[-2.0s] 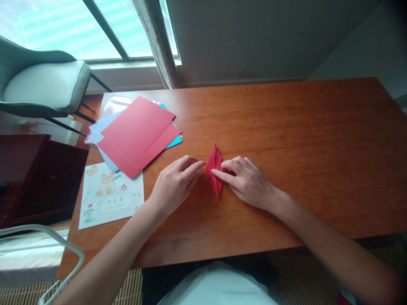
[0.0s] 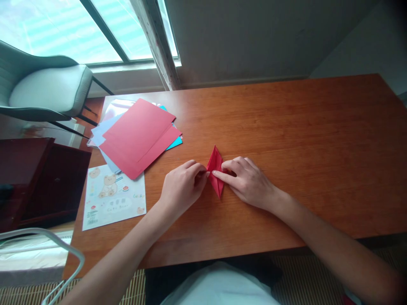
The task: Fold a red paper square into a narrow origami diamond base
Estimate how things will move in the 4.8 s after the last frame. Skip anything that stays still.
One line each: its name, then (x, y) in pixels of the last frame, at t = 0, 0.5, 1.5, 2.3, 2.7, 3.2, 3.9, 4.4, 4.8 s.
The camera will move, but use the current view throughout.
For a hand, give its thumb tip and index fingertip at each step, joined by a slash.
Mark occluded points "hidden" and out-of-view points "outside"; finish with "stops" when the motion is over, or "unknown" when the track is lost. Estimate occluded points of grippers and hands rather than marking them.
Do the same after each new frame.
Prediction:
left hand: (206, 173)/(205, 176) (207, 167)/(202, 176) (214, 196)/(212, 169) (214, 193)/(212, 169) (212, 192)/(209, 169) (214, 193)/(213, 170) (215, 186)/(216, 174) (212, 191)/(216, 178) (215, 189)/(217, 180)

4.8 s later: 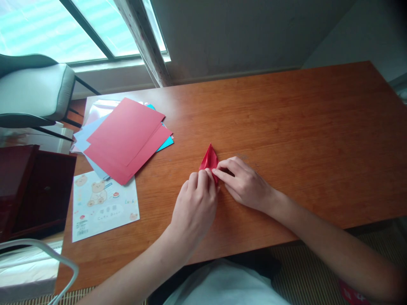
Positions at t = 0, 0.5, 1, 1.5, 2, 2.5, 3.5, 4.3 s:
left hand: (210, 190)/(212, 179) (211, 180)/(212, 178) (203, 187)/(207, 171) (196, 187)/(206, 171) (196, 187)/(207, 172) (197, 185)/(203, 172) (198, 169)/(196, 175) (192, 191)/(206, 177)

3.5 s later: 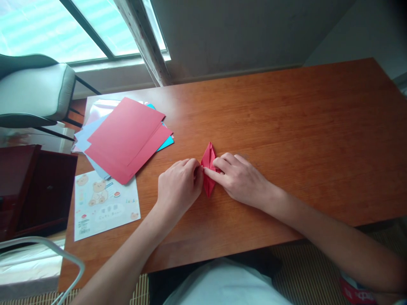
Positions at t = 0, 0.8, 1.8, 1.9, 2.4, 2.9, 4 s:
left hand: (198, 169)/(197, 175) (192, 190)/(206, 176) (197, 189)/(205, 172) (198, 189)/(205, 172) (198, 190)/(205, 172) (199, 190)/(205, 173) (191, 186)/(202, 173)
right hand: (217, 176)/(205, 170) (219, 179)/(207, 173) stops

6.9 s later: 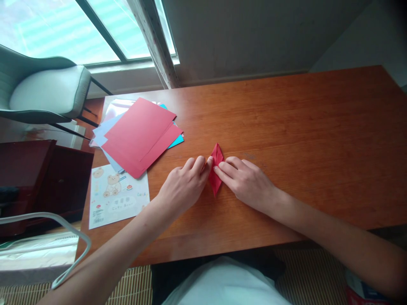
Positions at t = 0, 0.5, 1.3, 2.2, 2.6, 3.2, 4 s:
left hand: (200, 175)/(210, 160) (195, 180)/(210, 172) (201, 182)/(218, 173) (203, 185)/(218, 175) (203, 185)/(218, 175) (201, 180)/(217, 175) (201, 184)/(218, 177)
right hand: (224, 176)/(215, 169) (224, 175)/(215, 170) (232, 180)/(219, 174) (238, 167)/(240, 170) (230, 177)/(225, 178) (225, 186)/(219, 180) (232, 204)/(221, 192)

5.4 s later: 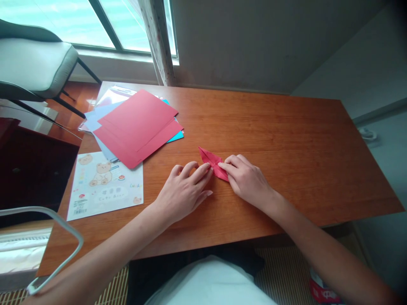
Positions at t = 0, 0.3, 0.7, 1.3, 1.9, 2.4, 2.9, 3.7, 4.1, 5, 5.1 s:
left hand: (210, 189)/(213, 171) (205, 185)/(210, 171) (203, 184)/(211, 169) (201, 183)/(207, 172) (212, 191)/(217, 175) (214, 192)/(218, 175) (215, 193)/(217, 179) (215, 191)/(218, 176) (215, 191)/(218, 177) (218, 194)/(218, 177) (218, 193)/(218, 176)
right hand: (228, 172)/(218, 168) (219, 161)/(220, 156) (219, 163)/(220, 160) (211, 176)/(212, 174) (227, 169)/(227, 169) (222, 170)/(225, 171) (222, 168)/(221, 164) (228, 171)/(224, 172) (227, 175)/(218, 171) (228, 170)/(223, 172) (227, 170)/(224, 173)

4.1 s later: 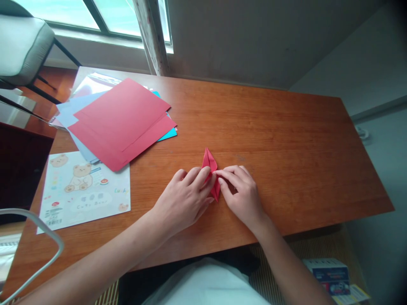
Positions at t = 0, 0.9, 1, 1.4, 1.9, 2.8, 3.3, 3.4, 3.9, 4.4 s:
right hand: (224, 178)/(214, 174) (226, 172)/(220, 174) (225, 172)/(221, 175) (223, 170)/(224, 177) (222, 171)/(223, 177) (224, 174)/(222, 179) (223, 174)/(220, 178) (225, 175)/(221, 175) (222, 181)/(214, 173) (220, 182)/(212, 173)

